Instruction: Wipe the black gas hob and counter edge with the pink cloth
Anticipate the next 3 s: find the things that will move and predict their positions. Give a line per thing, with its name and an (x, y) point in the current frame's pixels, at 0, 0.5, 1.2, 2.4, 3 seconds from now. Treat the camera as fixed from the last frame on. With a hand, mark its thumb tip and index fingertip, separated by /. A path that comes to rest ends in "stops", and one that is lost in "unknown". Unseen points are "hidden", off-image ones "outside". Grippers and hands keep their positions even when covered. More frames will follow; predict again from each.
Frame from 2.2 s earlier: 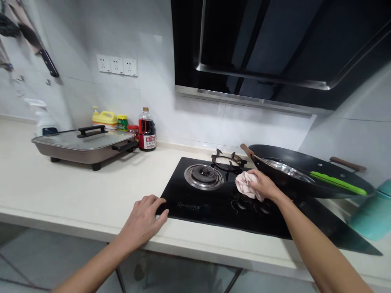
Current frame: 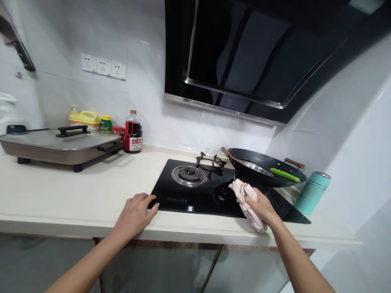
pink cloth: (246, 202) (231, 192) (231, 199) (180, 195) (212, 210)
left hand: (156, 204)/(156, 199) (156, 204)/(156, 200) (157, 204)/(157, 200) (153, 199)/(155, 193) (152, 196)/(150, 204)
right hand: (246, 196)/(245, 192) (231, 181)/(227, 176) (226, 197)/(230, 191) (173, 186)/(171, 191) (210, 208)/(208, 203)

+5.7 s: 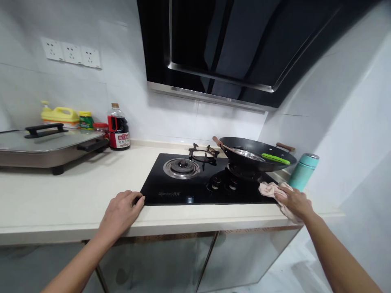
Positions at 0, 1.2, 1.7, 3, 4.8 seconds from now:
pink cloth: (278, 196) (268, 201) (237, 200) (197, 215) (211, 223)
left hand: (143, 197)/(142, 199) (143, 197)/(142, 198) (145, 197)/(144, 200) (220, 236)/(216, 206) (207, 235)/(214, 224)
right hand: (275, 194)/(277, 188) (269, 204)/(267, 197) (237, 209)/(238, 200) (225, 198)/(225, 199) (225, 201)/(227, 199)

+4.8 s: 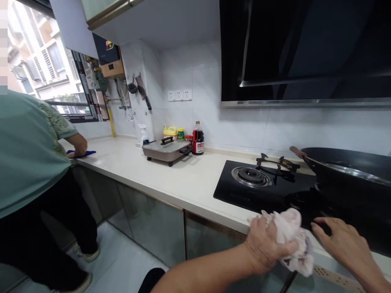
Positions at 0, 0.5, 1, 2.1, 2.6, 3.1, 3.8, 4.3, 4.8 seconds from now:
pink cloth: (290, 238) (220, 214) (173, 198) (254, 229) (239, 223) (300, 242) outside (300, 243) outside
right hand: (313, 223)/(315, 222) (318, 224)/(317, 224) (316, 226)/(313, 223) (243, 247)/(248, 215) (222, 228)/(218, 202) (303, 258)/(294, 234) outside (299, 253)/(287, 226) outside

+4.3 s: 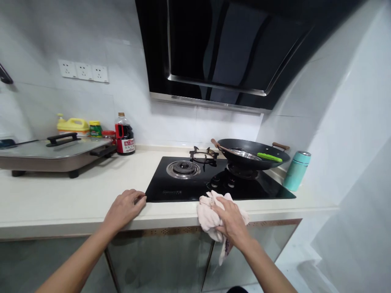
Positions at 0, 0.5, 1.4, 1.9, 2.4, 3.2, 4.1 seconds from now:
pink cloth: (217, 218) (265, 206) (207, 201) (183, 199) (182, 201) (183, 208) (169, 277)
left hand: (145, 198)/(144, 198) (145, 199)/(146, 198) (145, 200)/(147, 200) (144, 195)/(145, 192) (137, 192)/(139, 200) (160, 213)/(158, 186) (159, 251)/(153, 260)
right hand: (217, 226)/(209, 208) (263, 192)/(263, 184) (193, 191)/(192, 184) (162, 184)/(169, 178) (178, 201)/(177, 187) (176, 208)/(174, 197) (172, 263)/(167, 248)

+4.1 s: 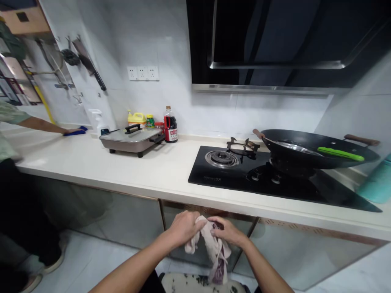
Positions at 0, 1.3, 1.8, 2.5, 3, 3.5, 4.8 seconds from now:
pink cloth: (211, 242) (215, 229) (211, 228) (220, 234) (228, 221) (223, 234) (217, 212)
left hand: (203, 220)/(198, 225) (201, 216)/(194, 213) (205, 201)/(194, 209) (193, 214)/(185, 211) (226, 230)/(213, 208) (193, 203)/(195, 208) (183, 181)/(184, 183)

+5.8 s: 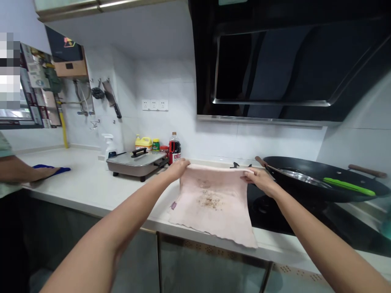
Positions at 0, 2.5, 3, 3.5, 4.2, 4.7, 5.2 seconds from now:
pink cloth: (213, 203) (230, 220) (229, 222) (229, 220) (223, 208) (186, 201) (218, 216)
left hand: (185, 169)/(189, 169) (224, 200)/(225, 200) (222, 212)/(218, 207) (256, 231)/(247, 213) (239, 211)/(236, 201) (199, 198)/(195, 192) (233, 226)/(236, 222)
right hand: (242, 173)/(242, 175) (276, 219)/(274, 226) (277, 219)/(274, 226) (275, 219)/(273, 226) (277, 223)/(275, 229) (278, 224)/(274, 227) (274, 227)/(273, 229)

